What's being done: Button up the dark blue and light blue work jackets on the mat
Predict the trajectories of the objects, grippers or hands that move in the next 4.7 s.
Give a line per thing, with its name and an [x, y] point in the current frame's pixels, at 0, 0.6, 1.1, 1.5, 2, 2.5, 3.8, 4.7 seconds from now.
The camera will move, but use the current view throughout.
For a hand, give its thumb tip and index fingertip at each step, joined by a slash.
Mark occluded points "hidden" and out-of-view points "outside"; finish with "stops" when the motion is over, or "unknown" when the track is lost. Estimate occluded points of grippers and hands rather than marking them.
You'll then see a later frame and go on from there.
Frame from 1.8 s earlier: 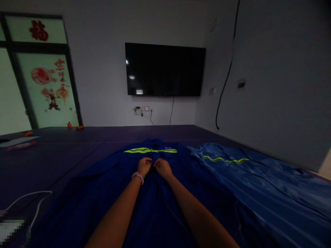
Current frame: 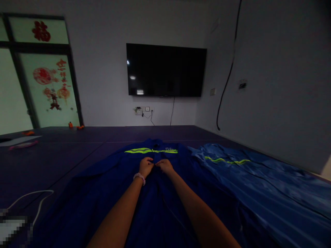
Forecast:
left hand: [152, 166]/[153, 161] [153, 167]/[154, 162] [151, 165]/[153, 162] [153, 166]/[155, 165] [155, 162]/[155, 163] [152, 160]/[154, 159] [155, 185]/[155, 185] [155, 187]/[156, 187]
right hand: [156, 165]/[156, 166] [156, 166]/[155, 166] [156, 167]/[154, 167] [158, 165]/[156, 166] [157, 168]/[155, 169] [159, 180]/[155, 179] [164, 174]/[164, 179] [160, 178]/[163, 183]

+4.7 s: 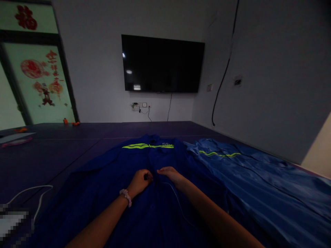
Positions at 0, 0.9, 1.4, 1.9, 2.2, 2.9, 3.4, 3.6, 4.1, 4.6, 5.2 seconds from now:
right hand: [157, 171]/[160, 176] [153, 175]/[155, 180] [158, 175]/[156, 178] [157, 179]/[153, 179] [157, 179]/[153, 179] [157, 178]/[153, 179] stops

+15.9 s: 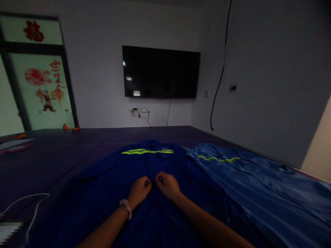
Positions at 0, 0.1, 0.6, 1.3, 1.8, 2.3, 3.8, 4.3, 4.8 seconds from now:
left hand: [150, 183]/[151, 188] [151, 183]/[151, 188] [151, 183]/[151, 188] [151, 183]/[151, 188] [151, 184]/[151, 188] [151, 188]/[151, 189] [153, 183]/[150, 190] [153, 181]/[151, 193] [149, 221]/[150, 217]
right hand: [157, 182]/[155, 182] [155, 183]/[153, 184] [156, 183]/[154, 183] [156, 184]/[154, 184] [156, 183]/[154, 183] [156, 183]/[154, 184] [153, 183]/[153, 182] [156, 190]/[168, 196] [160, 226]/[156, 218]

